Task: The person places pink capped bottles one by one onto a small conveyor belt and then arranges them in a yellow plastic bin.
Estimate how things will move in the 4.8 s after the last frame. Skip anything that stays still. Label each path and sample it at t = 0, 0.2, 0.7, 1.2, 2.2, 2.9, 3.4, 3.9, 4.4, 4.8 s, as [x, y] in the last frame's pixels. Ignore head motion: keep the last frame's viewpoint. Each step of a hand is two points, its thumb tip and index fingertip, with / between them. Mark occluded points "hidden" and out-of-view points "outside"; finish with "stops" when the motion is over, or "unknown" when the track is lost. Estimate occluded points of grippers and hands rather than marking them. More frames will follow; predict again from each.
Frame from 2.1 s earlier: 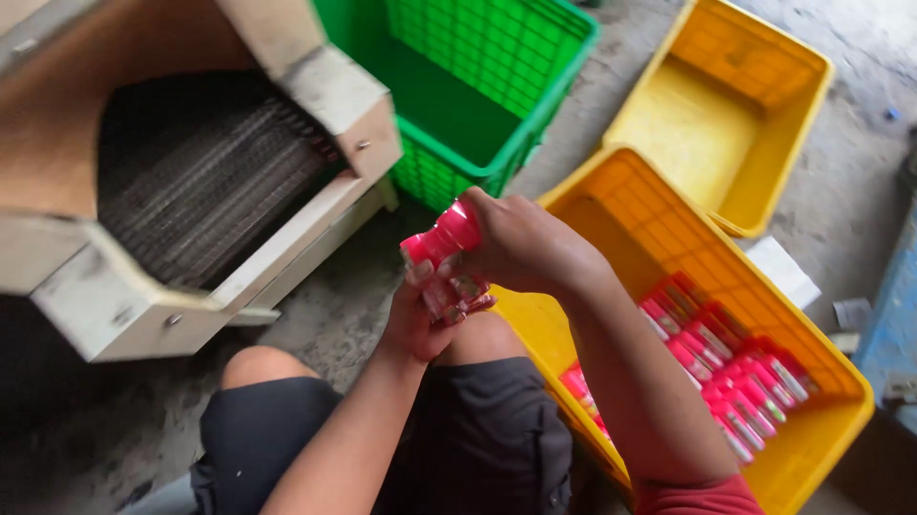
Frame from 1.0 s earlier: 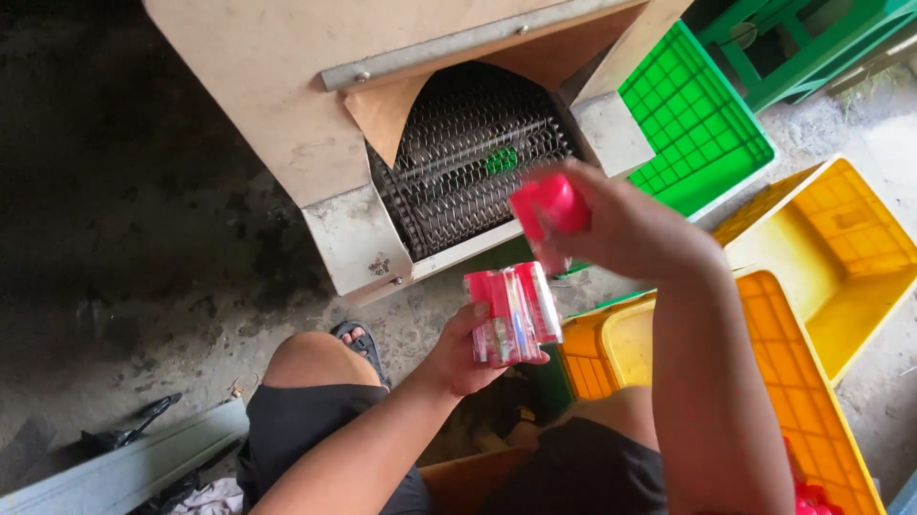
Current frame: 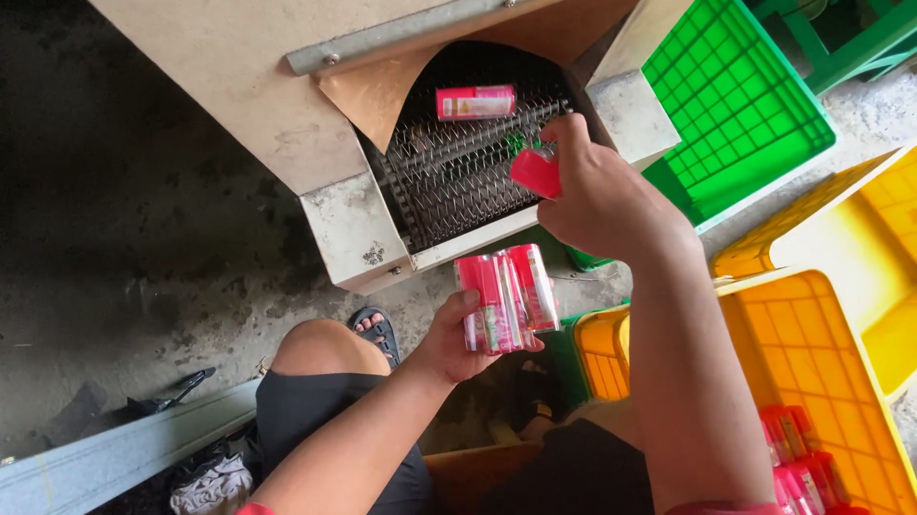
bunch of pink capped bottles: [506, 298] [503, 295] [495, 291] [473, 277] [496, 294] [496, 292] [496, 300] [482, 279] [501, 294] [499, 302]
pink capped bottle: [540, 175] [511, 158] [478, 143] [455, 95] hidden hidden hidden hidden hidden hidden
pink capped bottle: hidden hidden hidden [491, 270] [471, 131] [471, 131] hidden hidden hidden hidden
pink capped bottle: hidden hidden hidden hidden hidden [531, 242] [478, 155] [474, 120] [474, 120] hidden
pink capped bottle: hidden hidden hidden hidden hidden hidden hidden [500, 272] [514, 167] [486, 149]
left hand: [475, 295]/[519, 275] [460, 284]/[510, 268] [457, 284]/[501, 263] [470, 281]/[487, 253] [471, 293]/[502, 260] [482, 285]/[504, 242] [483, 298]/[508, 252] [475, 277]/[494, 240] [483, 284]/[511, 248] [484, 297]/[512, 248]
right hand: [558, 203]/[550, 149] [532, 183]/[526, 139] [512, 174]/[493, 139] [477, 315]/[478, 232] [524, 261]/[515, 208] [522, 254]/[514, 196] [480, 168]/[466, 137] [490, 325]/[480, 237] [529, 189]/[518, 148] [510, 193]/[506, 160]

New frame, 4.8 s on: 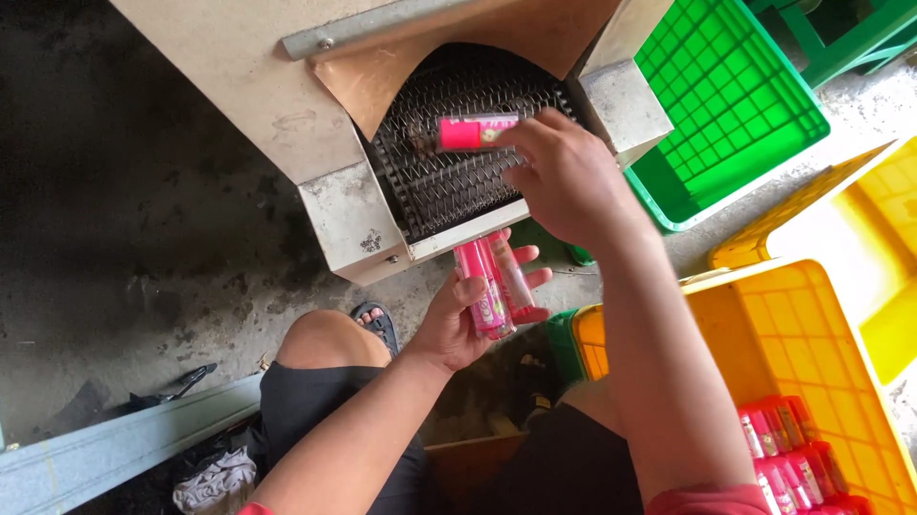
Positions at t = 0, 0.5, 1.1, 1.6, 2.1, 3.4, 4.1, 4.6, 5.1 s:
pink capped bottle: [479, 133] [450, 84] hidden hidden hidden hidden hidden hidden hidden
pink capped bottle: hidden [516, 208] [476, 136] [459, 89] [459, 89] hidden hidden hidden hidden
pink capped bottle: hidden hidden hidden hidden [495, 226] [444, 67] hidden hidden hidden
pink capped bottle: hidden hidden hidden hidden [479, 272] [504, 201] [529, 121] hidden hidden
left hand: [478, 278]/[506, 232] [493, 264]/[512, 235] [511, 275]/[512, 257] [514, 242]/[513, 230] [492, 233]/[492, 221] [502, 254]/[459, 220] [584, 307]/[575, 277] [785, 440]/[766, 405] [703, 475]/[666, 421]
right hand: [503, 177]/[498, 144] [527, 245]/[513, 163] [502, 148]/[479, 110] [504, 294]/[489, 229] [513, 258]/[490, 185] [528, 229]/[524, 198] [637, 235]/[639, 207] [798, 510]/[807, 492] [650, 453]/[673, 432]

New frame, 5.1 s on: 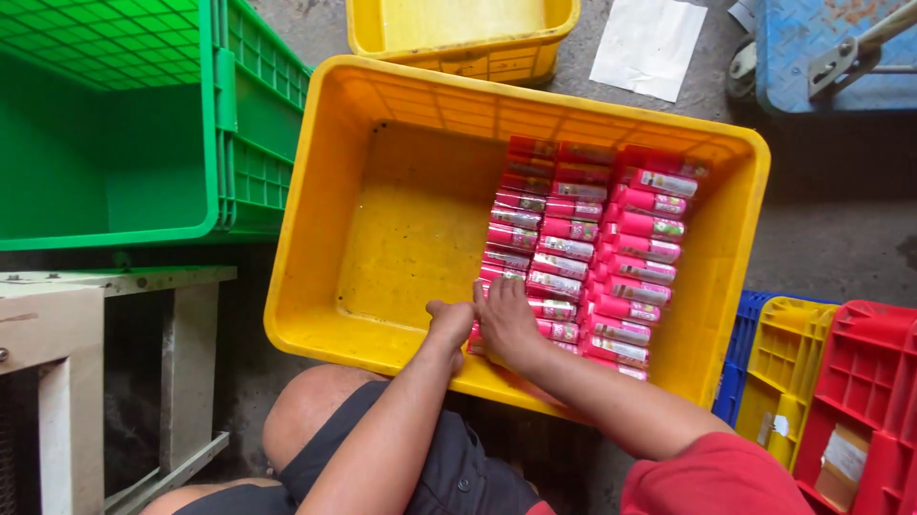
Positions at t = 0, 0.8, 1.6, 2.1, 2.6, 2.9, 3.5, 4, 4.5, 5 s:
bunch of pink capped bottles: [483, 318] [478, 317] [487, 260] [404, 264] [104, 436] outside outside outside outside hidden
left hand: [490, 320]/[447, 302] [480, 287]/[483, 293] [494, 259]/[489, 248] [411, 244]/[413, 229] [124, 395]/[148, 354] [33, 499]/[50, 459] outside/[35, 513] outside outside/[23, 495] outside/[2, 512]
right hand: [479, 324]/[478, 286] [489, 336]/[473, 288] [473, 283]/[500, 216] [437, 287]/[425, 192] [168, 379]/[125, 313] outside outside outside outside outside

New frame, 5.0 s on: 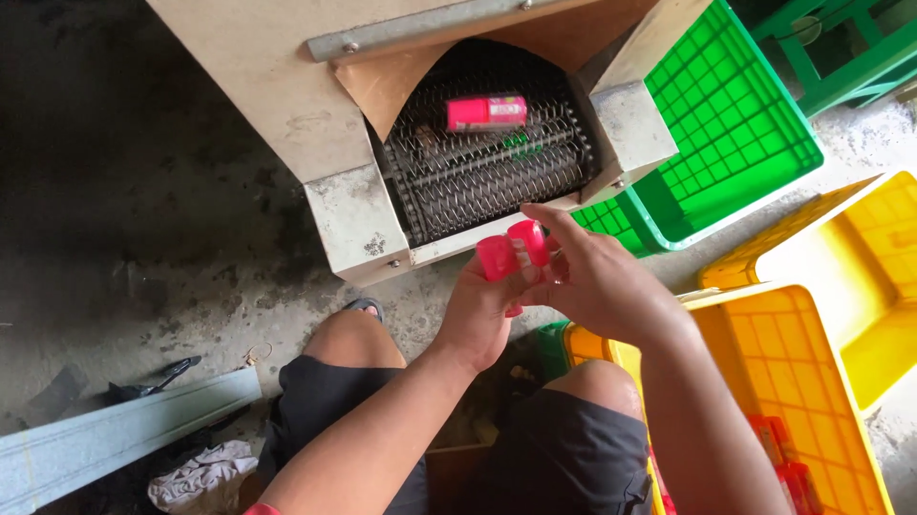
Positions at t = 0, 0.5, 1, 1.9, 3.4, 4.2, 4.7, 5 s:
pink capped bottle: [530, 250] [543, 197] [479, 128] hidden hidden hidden hidden hidden
pink capped bottle: [499, 267] [508, 268] [520, 253] [494, 141] hidden hidden hidden hidden
bunch of pink capped bottles: hidden hidden hidden hidden [735, 482] [734, 458] [739, 468] [787, 465]
left hand: [539, 265]/[531, 242] [523, 253]/[518, 238] [515, 251]/[486, 211] [545, 264]/[524, 238] [734, 503]/[680, 477] [746, 466]/[708, 460] [746, 464]/[735, 459] [772, 449]/[770, 455]
right hand: [519, 308]/[527, 208] [522, 228]/[531, 160] [511, 147]/[467, 86] [521, 152]/[504, 130] [757, 445]/[763, 437] [716, 449]/[722, 438] [727, 468]/[717, 455] [777, 466]/[779, 451]

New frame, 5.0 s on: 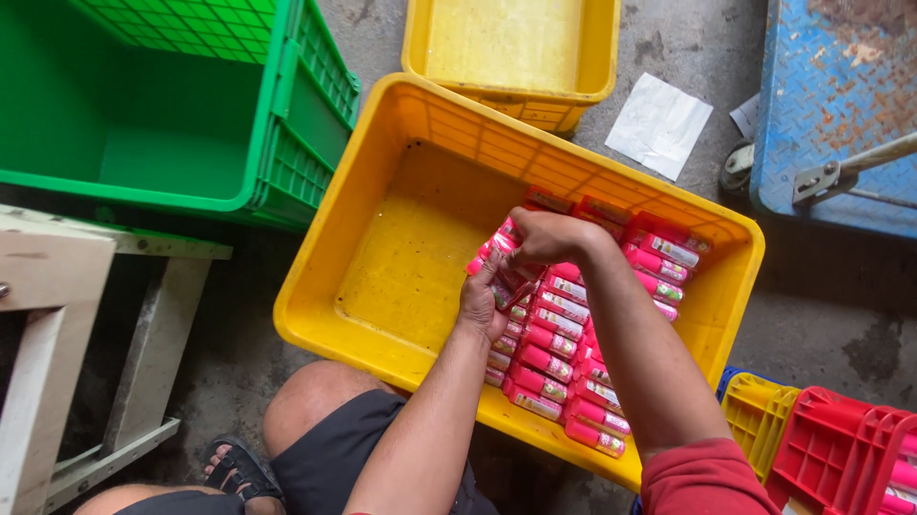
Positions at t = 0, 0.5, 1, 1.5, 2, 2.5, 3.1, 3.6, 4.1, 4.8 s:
bunch of pink capped bottles: [502, 262] [292, 302] outside outside outside outside outside outside outside outside
left hand: [501, 248]/[509, 250] [310, 280]/[333, 249] outside/[36, 458] outside/[4, 502] outside outside outside outside/[2, 476] outside outside
right hand: [505, 265]/[516, 236] [303, 321]/[338, 225] outside outside outside outside outside outside outside outside

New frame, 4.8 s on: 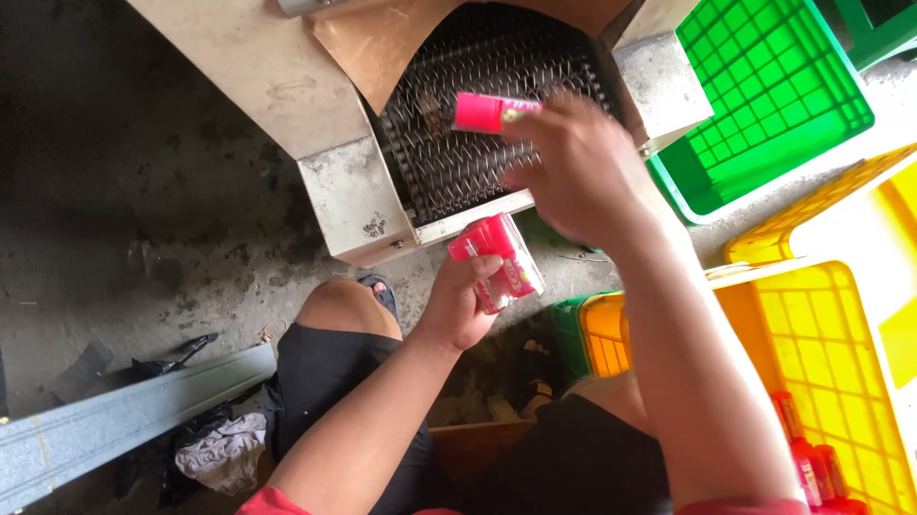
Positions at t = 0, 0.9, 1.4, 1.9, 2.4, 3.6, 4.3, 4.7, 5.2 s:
pink capped bottle: [497, 114] [472, 13] hidden hidden hidden hidden hidden hidden hidden
pink capped bottle: hidden [504, 112] [494, 86] [494, 86] hidden hidden hidden hidden hidden
pink capped bottle: hidden hidden hidden [537, 148] [496, 92] hidden hidden hidden hidden
pink capped bottle: hidden hidden hidden [493, 274] [520, 267] [531, 93] hidden hidden hidden
left hand: [497, 261]/[497, 235] [502, 243]/[506, 212] [513, 246]/[487, 202] [511, 251]/[496, 227] [524, 264]/[511, 223] [545, 275]/[533, 250] [659, 451]/[666, 423] [628, 462]/[624, 446] [643, 470]/[641, 440]
right hand: [506, 180]/[508, 137] [527, 129]/[485, 85] [504, 249]/[514, 187] [556, 182]/[565, 145] [547, 185]/[527, 142] [668, 251]/[667, 224] [670, 474]/[682, 454] [682, 463]/[703, 440] [660, 462]/[709, 431]

